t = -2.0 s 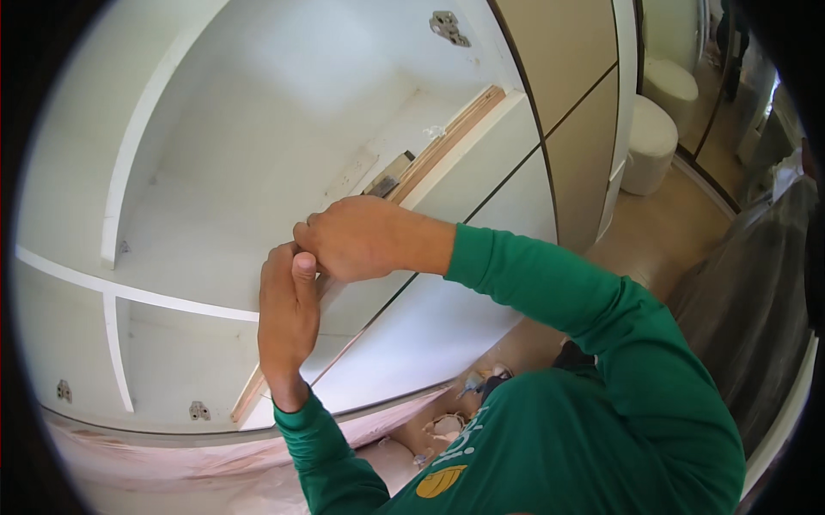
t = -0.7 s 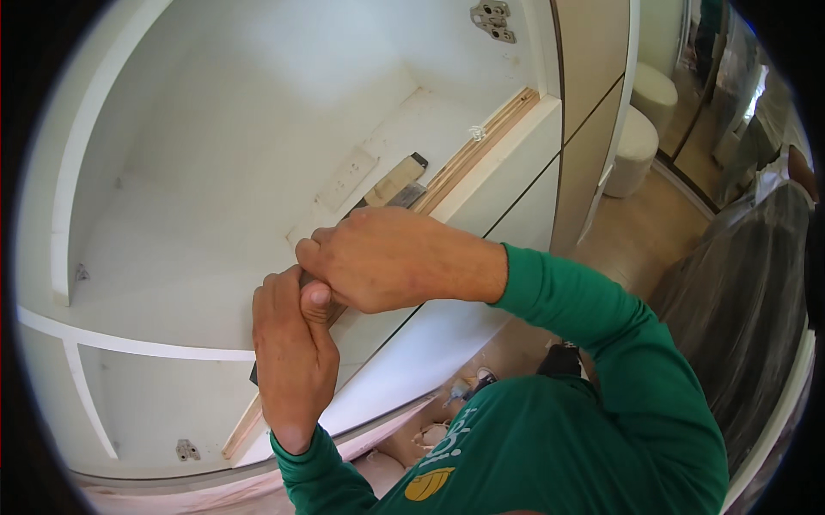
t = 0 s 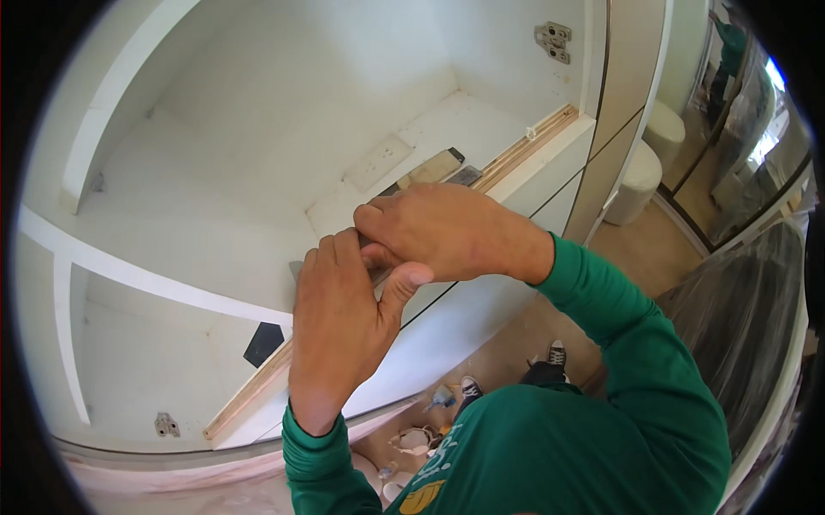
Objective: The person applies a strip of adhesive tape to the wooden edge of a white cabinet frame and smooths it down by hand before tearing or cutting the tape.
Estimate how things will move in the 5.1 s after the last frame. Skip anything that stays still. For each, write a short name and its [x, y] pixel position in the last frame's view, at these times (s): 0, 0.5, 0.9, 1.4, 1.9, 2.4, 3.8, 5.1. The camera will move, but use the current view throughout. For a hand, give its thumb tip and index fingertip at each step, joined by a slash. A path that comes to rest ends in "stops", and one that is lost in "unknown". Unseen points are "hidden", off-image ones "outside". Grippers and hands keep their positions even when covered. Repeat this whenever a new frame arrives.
wooden-handled chisel: [391, 229] [399, 220] [401, 220] [414, 209] [400, 215] [404, 212] [410, 201] [426, 188]
left hand: [417, 261]/[367, 256] [434, 272]/[369, 246] [435, 266]/[368, 256] [448, 258]/[381, 241] [432, 265]/[366, 246] [433, 251]/[376, 248] [444, 214]/[387, 217] [438, 200]/[394, 205]
right hand: [369, 261]/[390, 232] [367, 268]/[392, 235] [367, 266]/[393, 231] [380, 255]/[405, 220] [365, 262]/[393, 229] [373, 253]/[400, 223] [394, 221]/[412, 200] [397, 211]/[422, 197]

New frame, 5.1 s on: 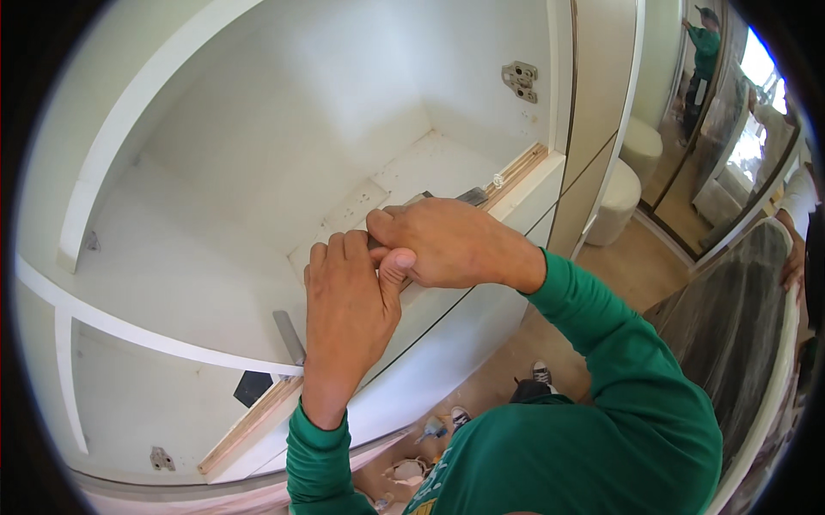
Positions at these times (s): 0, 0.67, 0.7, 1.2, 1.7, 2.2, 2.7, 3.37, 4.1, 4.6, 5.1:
wooden-handled chisel: [400, 236] [395, 234] [398, 229] [409, 221] [415, 217] [432, 211] [408, 228] [436, 202] [659, 404] [675, 421] [695, 385]
left hand: [410, 249]/[370, 253] [411, 251]/[373, 262] [415, 247]/[376, 258] [418, 231]/[381, 237] [424, 229]/[387, 235] [438, 226]/[403, 223] [418, 243]/[383, 247] [429, 214]/[401, 209] [458, 247]/[440, 207] [443, 189]/[426, 185] [451, 181]/[432, 181]
right hand: [373, 259]/[397, 243] [378, 260]/[399, 241] [379, 258]/[402, 239] [388, 238]/[407, 225] [390, 238]/[414, 225] [406, 222]/[422, 213] [385, 251]/[406, 232] [406, 221]/[419, 210] [679, 410]/[646, 389] [694, 432]/[670, 404] [716, 391]/[690, 362]

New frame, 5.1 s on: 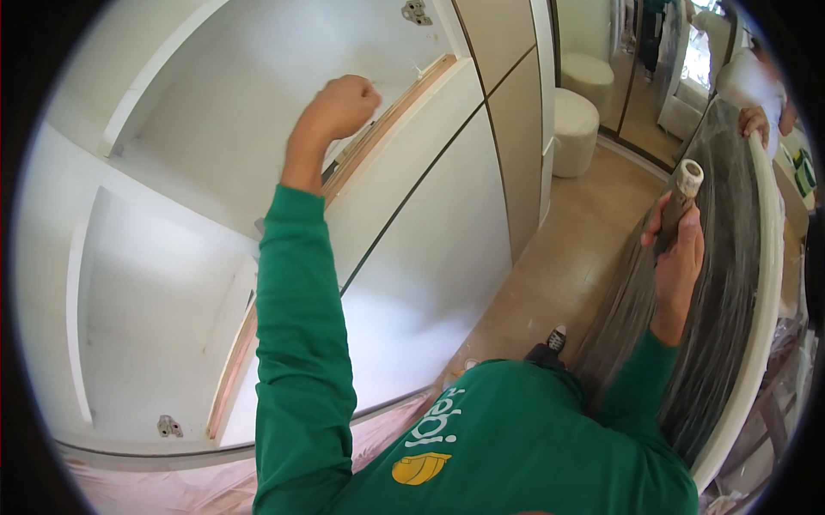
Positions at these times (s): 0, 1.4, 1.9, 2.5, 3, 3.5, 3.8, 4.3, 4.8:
wooden-handled chisel: [674, 216] [681, 202] [689, 205] [590, 216] [466, 298] [731, 277] [730, 243] [706, 199] [695, 182]
left hand: [383, 100]/[371, 109] [393, 129]/[382, 133] [346, 163]/[342, 150] [389, 157]/[349, 151] [386, 158]/[353, 149] [389, 149]/[353, 145] [380, 138]/[344, 116] [390, 128]/[346, 118] [431, 68]/[385, 61]
right hand: [699, 211]/[660, 199] [701, 192]/[661, 179] [714, 198]/[674, 182] [577, 257]/[576, 213] [488, 299]/[503, 285] [715, 281]/[725, 270] [717, 261]/[723, 252] [700, 221]/[703, 203] [697, 205]/[698, 195]

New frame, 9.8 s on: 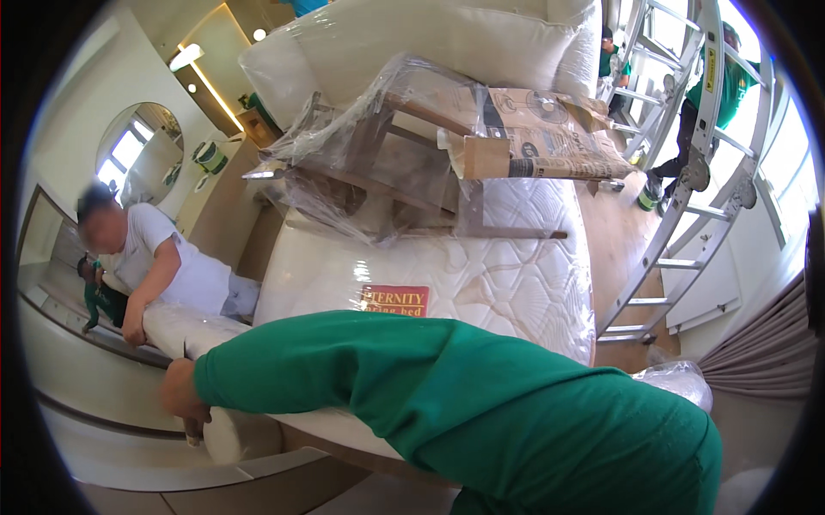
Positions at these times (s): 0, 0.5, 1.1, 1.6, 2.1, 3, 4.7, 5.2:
wooden-handled chisel: [190, 409] [215, 402] outside hidden hidden hidden hidden hidden
right hand: [208, 419]/[197, 410] [218, 420]/[207, 403] outside unknown

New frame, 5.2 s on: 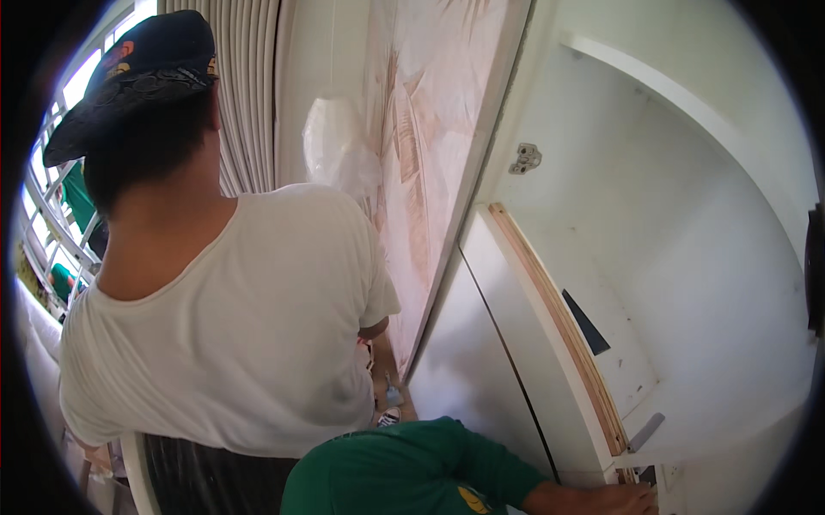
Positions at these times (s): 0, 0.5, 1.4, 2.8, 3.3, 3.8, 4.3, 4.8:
wooden-handled chisel: hidden outside [659, 514] outside outside outside outside outside
left hand: outside outside [650, 507]/[654, 474] [671, 507]/[660, 487] [678, 496]/[653, 481] [678, 492]/[654, 476] [681, 503]/[659, 483] [678, 505]/[658, 489]
right hand: outside outside [643, 504]/[656, 509] [655, 507]/outside [655, 504]/outside [655, 505]/[648, 514] [662, 508]/outside [659, 512]/outside

